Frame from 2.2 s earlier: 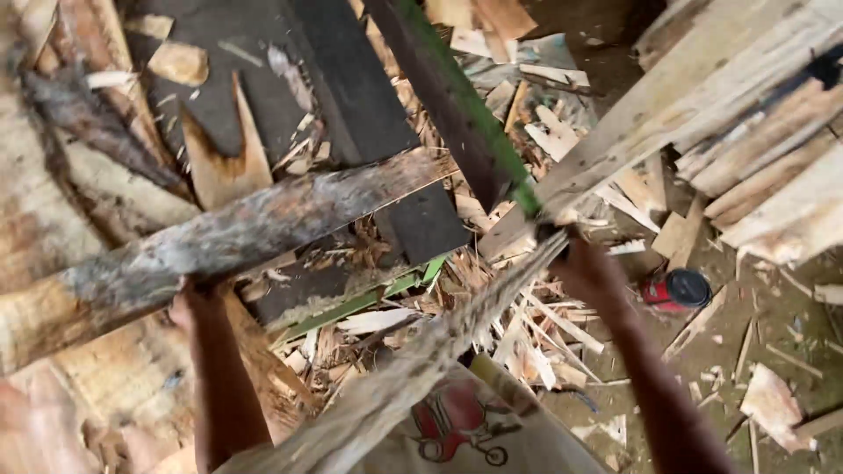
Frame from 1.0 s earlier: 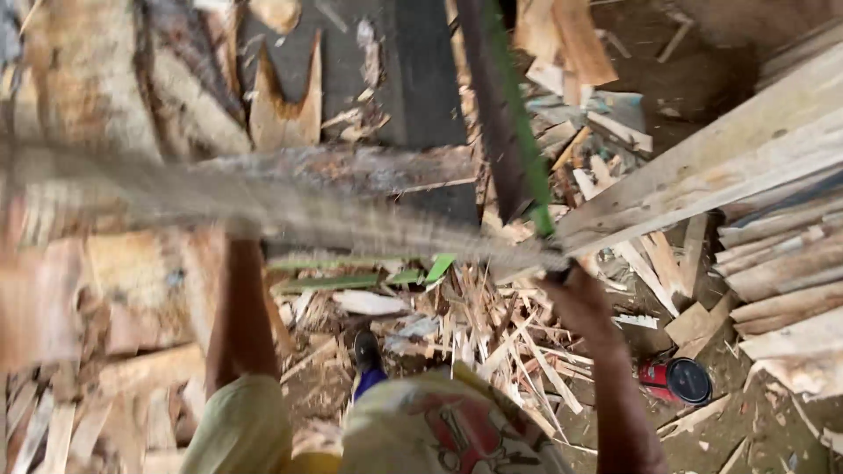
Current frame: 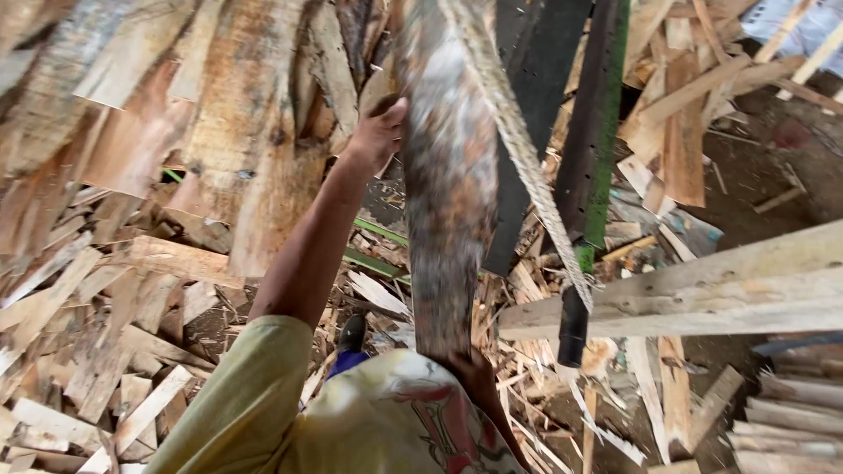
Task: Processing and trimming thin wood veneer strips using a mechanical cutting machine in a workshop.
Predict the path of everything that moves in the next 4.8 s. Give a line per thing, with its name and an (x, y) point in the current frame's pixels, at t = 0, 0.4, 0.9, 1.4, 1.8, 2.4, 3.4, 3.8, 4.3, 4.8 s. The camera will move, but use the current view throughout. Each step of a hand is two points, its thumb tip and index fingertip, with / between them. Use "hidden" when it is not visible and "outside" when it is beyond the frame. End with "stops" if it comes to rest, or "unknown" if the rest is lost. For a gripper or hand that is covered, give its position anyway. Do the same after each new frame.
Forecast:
gray bark-covered veneer strip: (450, 145) (530, 125) (519, 143) (499, 133) (429, 121) outside hidden hidden hidden hidden
wide tan knotted veneer sheet: (250, 92) (250, 92) (250, 92) (250, 92) (250, 92) (250, 92) (248, 84) (244, 85) (257, 89) (270, 96)
left hand: (404, 112)/(406, 112) (451, 272)/(454, 271) (456, 266)/(450, 273) (442, 252)/(448, 253) (399, 294)/(397, 280) outside (262, 269)/(263, 265) (249, 258)/(258, 257) (276, 270)/(291, 274) (256, 234)/(263, 243)
right hand: (455, 360)/(454, 347) (471, 293)/(482, 283) (493, 337)/(488, 331) (477, 368)/(467, 359) (427, 350)/(417, 345) (317, 300)/(312, 298) (357, 321)/(359, 313) (332, 285)/(331, 286) (314, 261)/(338, 246) (329, 273)/(352, 259)

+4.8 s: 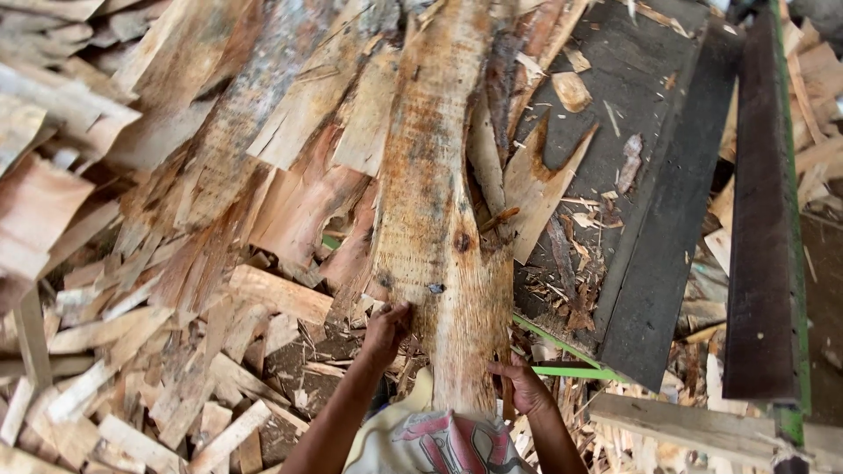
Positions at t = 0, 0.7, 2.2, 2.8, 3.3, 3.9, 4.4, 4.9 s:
wide tan knotted veneer sheet: (432, 158) (474, 195) (668, 253) (669, 229) (667, 238) (664, 236) (663, 248) (645, 254)
green cutter blade lever with black handle: (769, 204) (769, 204) (778, 263) (798, 269) (774, 274) (764, 270) (737, 276) (795, 292)
left hand: (406, 304)/(408, 312) (448, 337)/(457, 344) (542, 351)/(541, 343) (556, 311)/(558, 303) (561, 308)/(567, 294) (556, 311)/(558, 297) (558, 317)/(554, 297) (537, 334)/(535, 313)
right hand: (491, 363)/(496, 339) (526, 421)/(546, 399) outside outside outside outside/(744, 469) outside/(679, 467) outside

